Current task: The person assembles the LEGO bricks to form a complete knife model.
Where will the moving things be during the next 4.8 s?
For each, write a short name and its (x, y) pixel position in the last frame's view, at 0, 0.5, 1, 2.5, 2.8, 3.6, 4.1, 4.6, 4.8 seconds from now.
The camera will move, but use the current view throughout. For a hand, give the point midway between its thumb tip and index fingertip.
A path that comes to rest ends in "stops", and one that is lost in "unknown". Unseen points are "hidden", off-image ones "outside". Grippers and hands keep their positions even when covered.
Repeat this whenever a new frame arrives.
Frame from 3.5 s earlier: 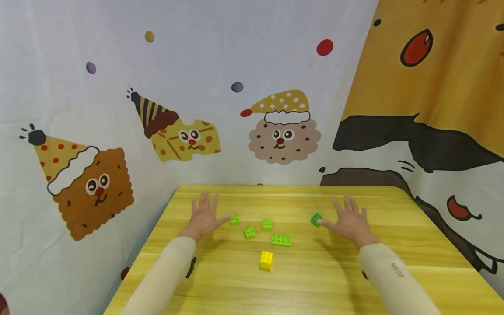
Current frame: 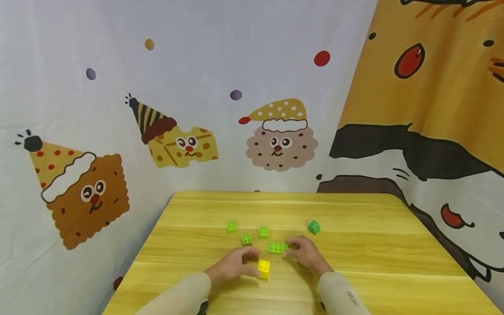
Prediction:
yellow square brick: (264, 270) (264, 269) (265, 266) (274, 254) stops
left hand: (262, 264) (265, 269) (266, 267) (274, 259) (274, 259) (276, 257) (271, 248) stops

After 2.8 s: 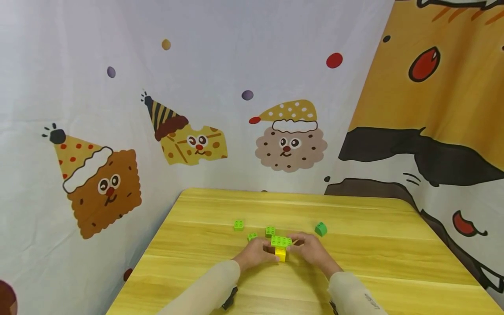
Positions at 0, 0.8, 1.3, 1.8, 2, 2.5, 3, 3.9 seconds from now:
left hand: (281, 258) (282, 257) (277, 247) (277, 248) (276, 248) (276, 248) (277, 248) (248, 222)

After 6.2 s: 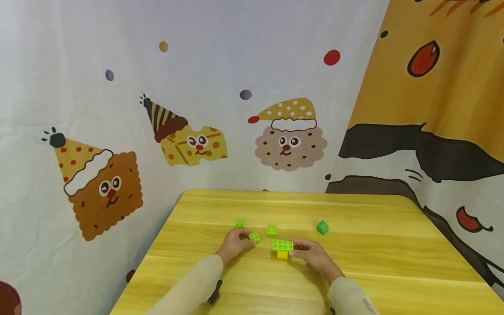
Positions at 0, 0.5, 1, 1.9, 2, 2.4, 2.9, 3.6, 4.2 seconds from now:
small lime green square brick: (254, 237) (252, 235) (252, 226) (272, 224) (273, 224) (278, 230) (281, 236) (283, 239) (283, 239)
left hand: (255, 240) (252, 237) (252, 228) (272, 226) (274, 226) (279, 232) (282, 237) stops

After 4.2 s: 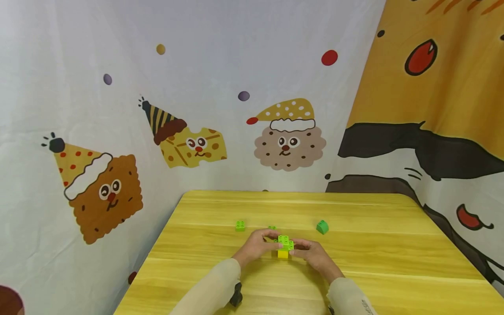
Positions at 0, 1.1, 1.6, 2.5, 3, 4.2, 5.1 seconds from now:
left hand: (284, 241) (285, 244) (285, 244) (284, 242) (268, 227) (235, 219) (240, 225)

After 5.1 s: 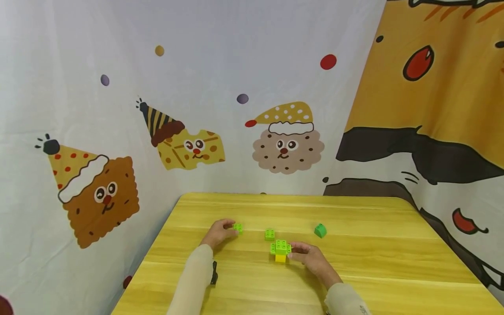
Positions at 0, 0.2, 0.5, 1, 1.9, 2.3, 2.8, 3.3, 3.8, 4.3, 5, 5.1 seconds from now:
small lime green square brick: (238, 228) (238, 228) (238, 228) (238, 225) (247, 218) (254, 215) (262, 217) (270, 222) (278, 230) (280, 235) (281, 239) (281, 239)
left hand: (238, 228) (238, 229) (238, 229) (237, 227) (248, 220) (255, 216) (263, 218) (271, 223) (278, 232) (281, 238) (282, 242) (282, 242)

